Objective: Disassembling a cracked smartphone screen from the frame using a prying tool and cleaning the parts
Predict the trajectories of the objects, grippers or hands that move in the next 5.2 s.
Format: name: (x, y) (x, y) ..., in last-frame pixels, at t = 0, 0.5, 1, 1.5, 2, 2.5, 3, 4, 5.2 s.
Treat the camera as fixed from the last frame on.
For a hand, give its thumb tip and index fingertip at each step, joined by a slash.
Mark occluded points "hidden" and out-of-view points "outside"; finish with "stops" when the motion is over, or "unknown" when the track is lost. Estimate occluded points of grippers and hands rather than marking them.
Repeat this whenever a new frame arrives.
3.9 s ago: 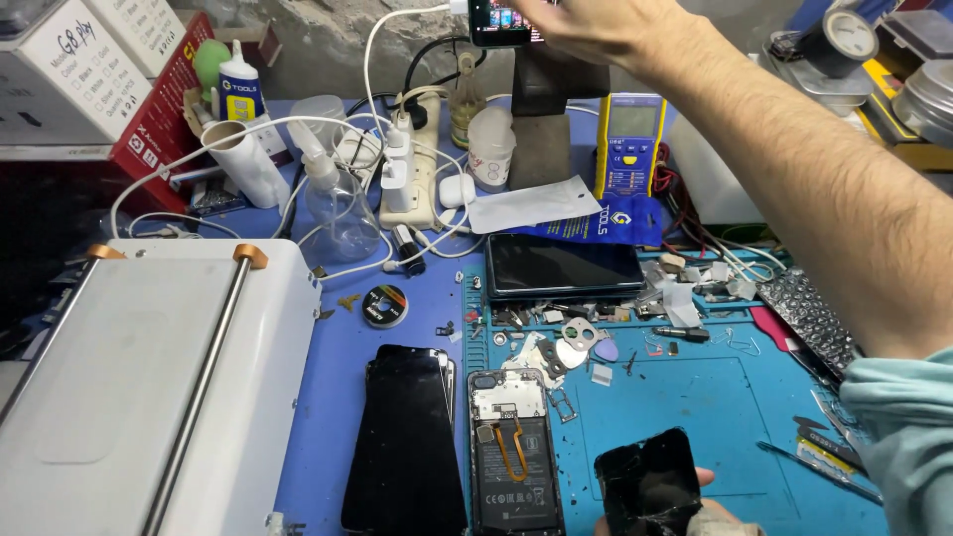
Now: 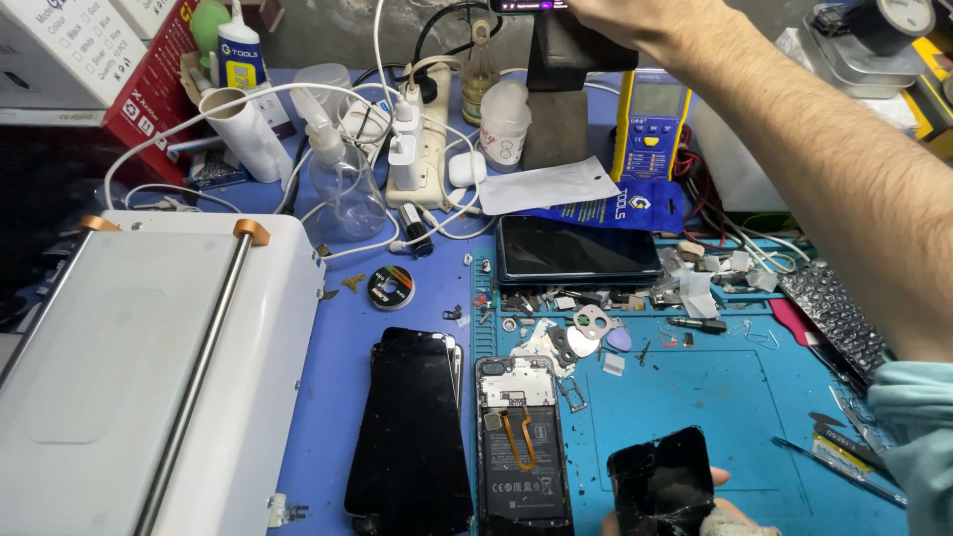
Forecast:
cracked smartphone screen: hidden hidden (668, 511) outside outside outside outside outside outside
grey cleaning rag: hidden hidden outside outside outside (843, 507) (941, 462) (882, 428) (878, 440)

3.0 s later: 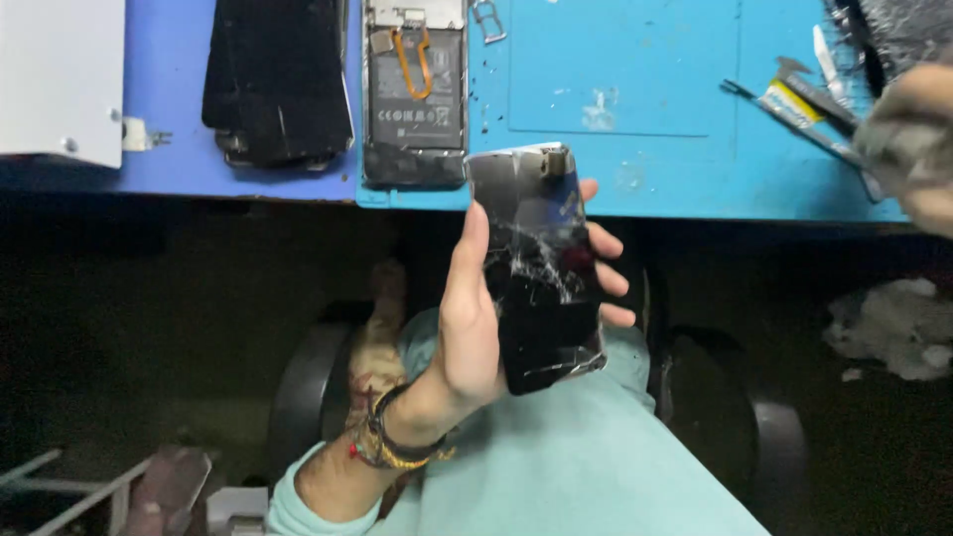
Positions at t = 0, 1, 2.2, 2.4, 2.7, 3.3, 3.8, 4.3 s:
cracked smartphone screen: (536, 268) (585, 247) (601, 243) (613, 237) (630, 230) (659, 207) (636, 205) (608, 212)
grey cleaning rag: (901, 149) (858, 89) (847, 65) stops
left hand: (474, 208)/(592, 188) (620, 230)/(648, 187) (629, 224)/(669, 191) (654, 213)/(679, 205) (667, 216)/(658, 194) (692, 196)/(677, 148) (678, 197)/(664, 147) (652, 194)/(637, 146)
right hand: (867, 106)/(887, 125) (870, 109)/(887, 50) (834, 190)/(857, 144) (732, 217)/(739, 188) (687, 213)/(698, 202) (714, 176)/(717, 186) (704, 169)/(713, 185) (716, 213)/(728, 224)

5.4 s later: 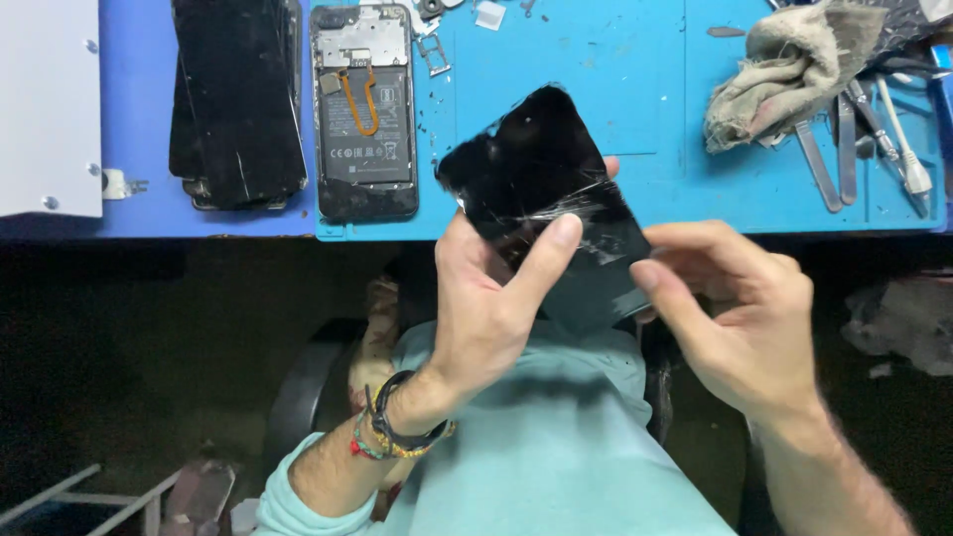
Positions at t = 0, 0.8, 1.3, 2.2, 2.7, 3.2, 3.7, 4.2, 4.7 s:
cracked smartphone screen: (551, 211) (570, 201) (569, 221) (543, 214) (539, 217) (552, 233) (546, 255) (555, 231) (575, 108)
left hand: (575, 221)/(584, 177) (554, 214)/(540, 222) (623, 291)/(529, 97) (612, 277)/(552, 125) (609, 281)/(545, 130) (608, 307)/(552, 135) (618, 326)/(575, 154) (607, 294)/(561, 113) (648, 173)/(575, 30)
right hand: (640, 268)/(647, 243) (718, 227)/(739, 197) (709, 239)/(694, 256) (887, 410)/(884, 388) (831, 469)/(860, 433) unknown

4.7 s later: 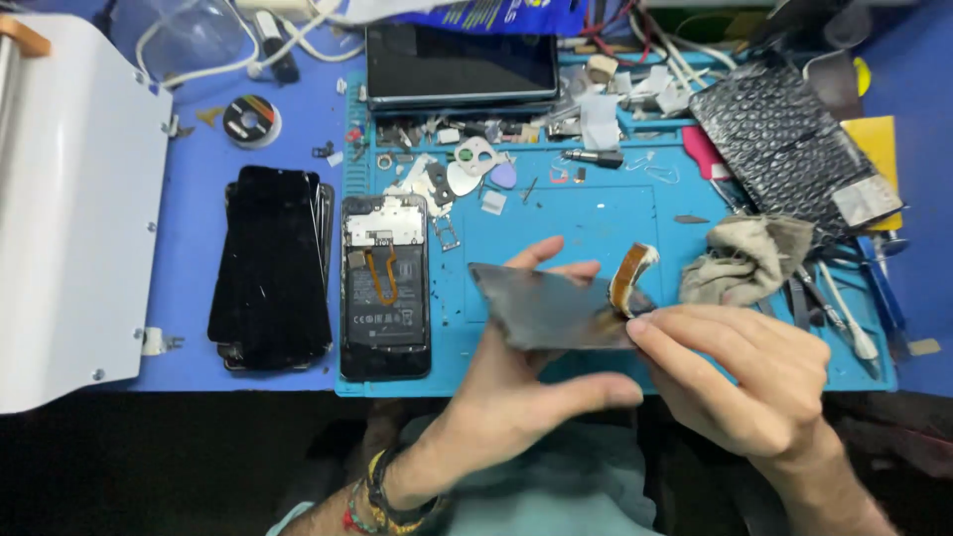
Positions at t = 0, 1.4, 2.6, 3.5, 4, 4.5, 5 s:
cracked smartphone screen: (563, 308) (569, 290) (538, 285) (540, 270) (539, 270) (530, 266) (550, 282)
metal scalpel: (770, 319) (770, 319) (748, 266) (782, 362) (762, 315) (738, 255) (677, 265)
left hand: (625, 381)/(561, 244) (564, 273)/(658, 282) (542, 274)/(584, 246) (551, 263)/(584, 242) (543, 251)/(581, 232) (510, 242)/(568, 236) (523, 256)/(569, 245)
right hand: (650, 347)/(641, 327) (636, 327)/(642, 298) (767, 293)/(776, 284) (778, 379)/(773, 353) (798, 368)/(812, 379) (755, 326)/(751, 337) (700, 255)/(690, 261)

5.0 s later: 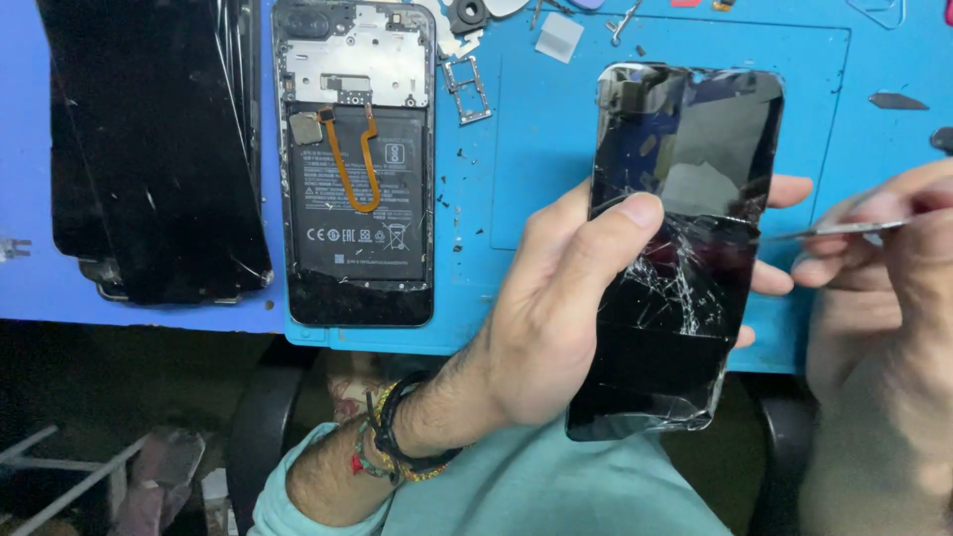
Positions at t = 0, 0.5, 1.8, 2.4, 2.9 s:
cracked smartphone screen: (675, 250) (689, 248) (678, 262) (694, 279) (694, 283)
metal scalpel: (871, 226) (826, 226) (902, 226) (892, 166) (881, 159)
left hand: (642, 202)/(713, 180) (658, 211)/(736, 214) (682, 215)/(752, 254) (683, 210)/(760, 234) (685, 217)/(760, 223)
right hand: (926, 216)/(877, 216) (878, 225)/(890, 213) (927, 215)/(897, 232) (828, 185)/(892, 118) (826, 176)/(889, 109)

